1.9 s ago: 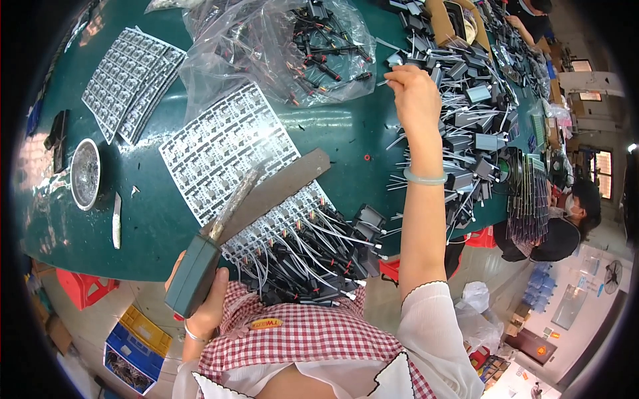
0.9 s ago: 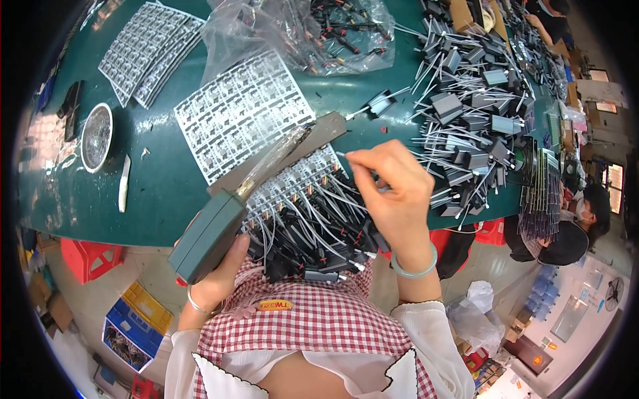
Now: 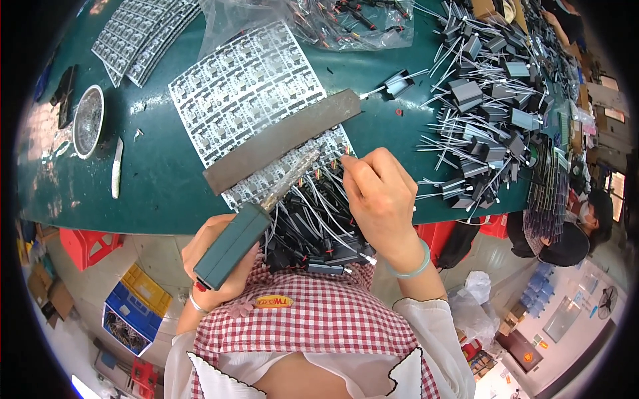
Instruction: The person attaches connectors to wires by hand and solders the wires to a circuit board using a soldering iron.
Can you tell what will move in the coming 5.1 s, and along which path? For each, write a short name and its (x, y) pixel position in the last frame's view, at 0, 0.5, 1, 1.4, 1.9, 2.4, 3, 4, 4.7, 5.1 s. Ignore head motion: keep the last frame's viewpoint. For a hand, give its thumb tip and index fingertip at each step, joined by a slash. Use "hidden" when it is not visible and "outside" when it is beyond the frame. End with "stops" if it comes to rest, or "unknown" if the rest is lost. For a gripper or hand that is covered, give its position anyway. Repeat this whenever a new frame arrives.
dark green soldering gun: (235, 243) (246, 244) (250, 243) (252, 246) (244, 250) (253, 248) (248, 253) (250, 249) (249, 253) (226, 252)
left hand: (250, 243)/(244, 225) (259, 243)/(251, 227) (260, 241)/(251, 229) (260, 243)/(251, 235) (257, 246)/(248, 230) (261, 242)/(251, 234) (259, 246)/(249, 237) (260, 243)/(250, 233) (257, 244)/(249, 236) (249, 246)/(243, 230)

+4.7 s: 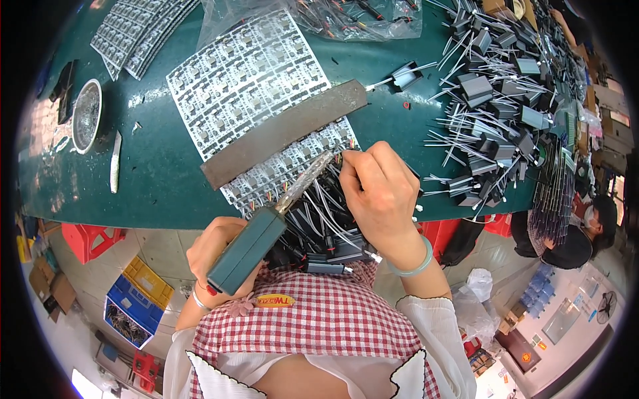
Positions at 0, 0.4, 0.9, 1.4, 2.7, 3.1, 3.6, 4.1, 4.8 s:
dark green soldering gun: (249, 248) (226, 247) (202, 232) (198, 223) (231, 145) (237, 140) (250, 140) (263, 141) (267, 144)
short black connector cable: hidden hidden hidden (394, 15) (308, 185) (311, 178) (309, 184) (318, 195) (332, 191)
left hand: (258, 239)/(249, 231) (249, 241)/(243, 225) (230, 231)/(219, 215) (226, 224)/(214, 206) (289, 187)/(267, 140) (293, 178)/(275, 138) (289, 186)/(281, 139) (298, 190)/(295, 145) (302, 193)/(303, 151)
right hand: (350, 164)/(350, 160) (352, 163)/(352, 162) (381, 60)/(384, 63) (413, 28)/(410, 13) (309, 199)/(310, 177) (316, 185)/(317, 169) (320, 191)/(314, 171) (328, 203)/(315, 182) (326, 197)/(322, 179)

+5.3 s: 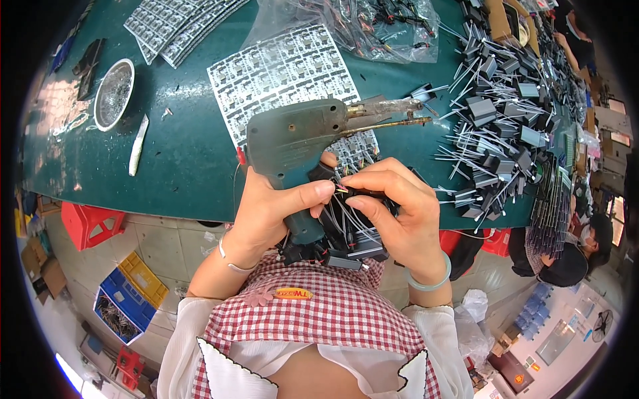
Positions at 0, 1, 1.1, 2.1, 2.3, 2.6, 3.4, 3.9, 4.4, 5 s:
dark green soldering gun: (295, 138) (302, 146) (302, 146) (249, 164) (229, 204) (238, 234) (267, 236) (255, 242) (262, 238) (255, 240)
short black connector cable: (355, 192) (355, 205) (355, 205) (367, 174) (364, 170) (366, 168) stops
left hand: (331, 186)/(324, 151) (333, 197)/(328, 146) (333, 198)/(328, 147) (289, 205)/(277, 165) (264, 229)/(251, 195) (263, 233)/(259, 219) (276, 232)/(270, 221) (271, 235)/(268, 223) stops
right hand: (351, 201)/(350, 181) (354, 211)/(351, 196) (354, 212)/(351, 196) (362, 180)/(368, 168) (363, 174)/(369, 162) stops

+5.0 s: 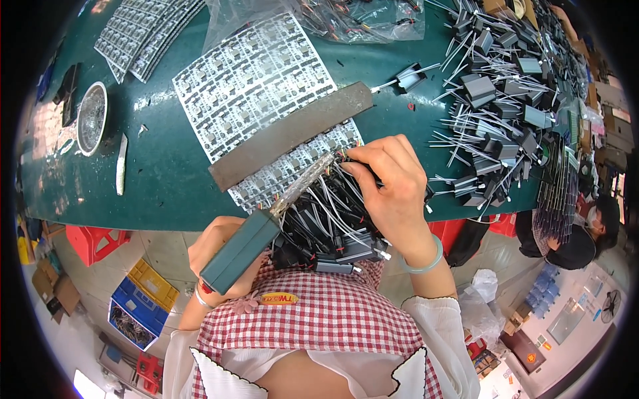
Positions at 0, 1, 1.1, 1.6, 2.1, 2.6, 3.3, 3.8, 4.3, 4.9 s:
dark green soldering gun: (242, 249) (238, 242) (236, 240) (239, 239) (257, 243) (269, 253) (246, 255) (252, 253) (253, 252) (226, 262)
short black connector cable: (355, 162) (361, 150) (361, 149) (359, 152) (354, 160) (353, 159) (355, 159) (351, 161) (348, 162) (345, 163)
left hand: (257, 241)/(252, 228) (256, 240)/(250, 225) (255, 240)/(250, 226) (256, 241)/(251, 226) (265, 240)/(257, 228) (268, 247)/(255, 233) (256, 242)/(248, 230) (259, 242)/(252, 235) (257, 242)/(251, 237) (245, 246)/(236, 233)

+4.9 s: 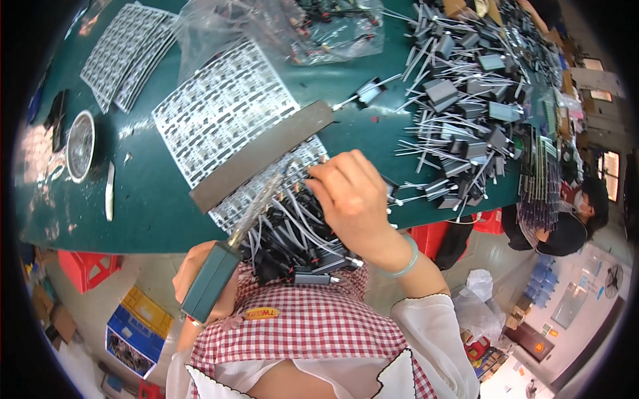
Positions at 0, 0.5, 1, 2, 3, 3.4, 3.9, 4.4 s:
dark green soldering gun: (212, 279) (207, 268) (204, 264) (182, 211) (206, 184) (212, 179) (227, 181) (199, 207)
grey module with white wires: (370, 92) (373, 92) (399, 101) stops
short black connector cable: hidden hidden (367, 39) (335, 127) (272, 220) (274, 220) (274, 230) (309, 189)
left hand: (229, 264)/(220, 252) (226, 253)/(219, 244) (222, 251)/(214, 239) (225, 223)/(208, 194) (251, 214)/(229, 175) (253, 214)/(233, 172) (261, 219)/(250, 177) (235, 233)/(217, 196)
right hand: (312, 185)/(315, 174) (372, 91)/(375, 86) (374, 44)/(376, 40) (351, 161)/(347, 132) (276, 225)/(269, 214) (279, 226)/(270, 212) (286, 236)/(275, 227) (312, 190)/(311, 181)

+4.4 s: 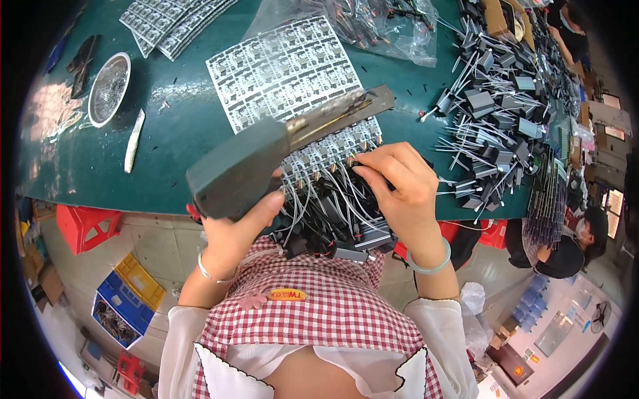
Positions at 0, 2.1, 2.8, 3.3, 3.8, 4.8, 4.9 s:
dark green soldering gun: (241, 168) (258, 240) (251, 243) (243, 242) (243, 244) (258, 244) (261, 246)
left hand: (276, 199)/(262, 160) (265, 234)/(259, 224) (261, 236)/(258, 221) (259, 239)/(257, 221) (257, 241)/(256, 222) (265, 233)/(260, 227) (265, 234)/(260, 228)

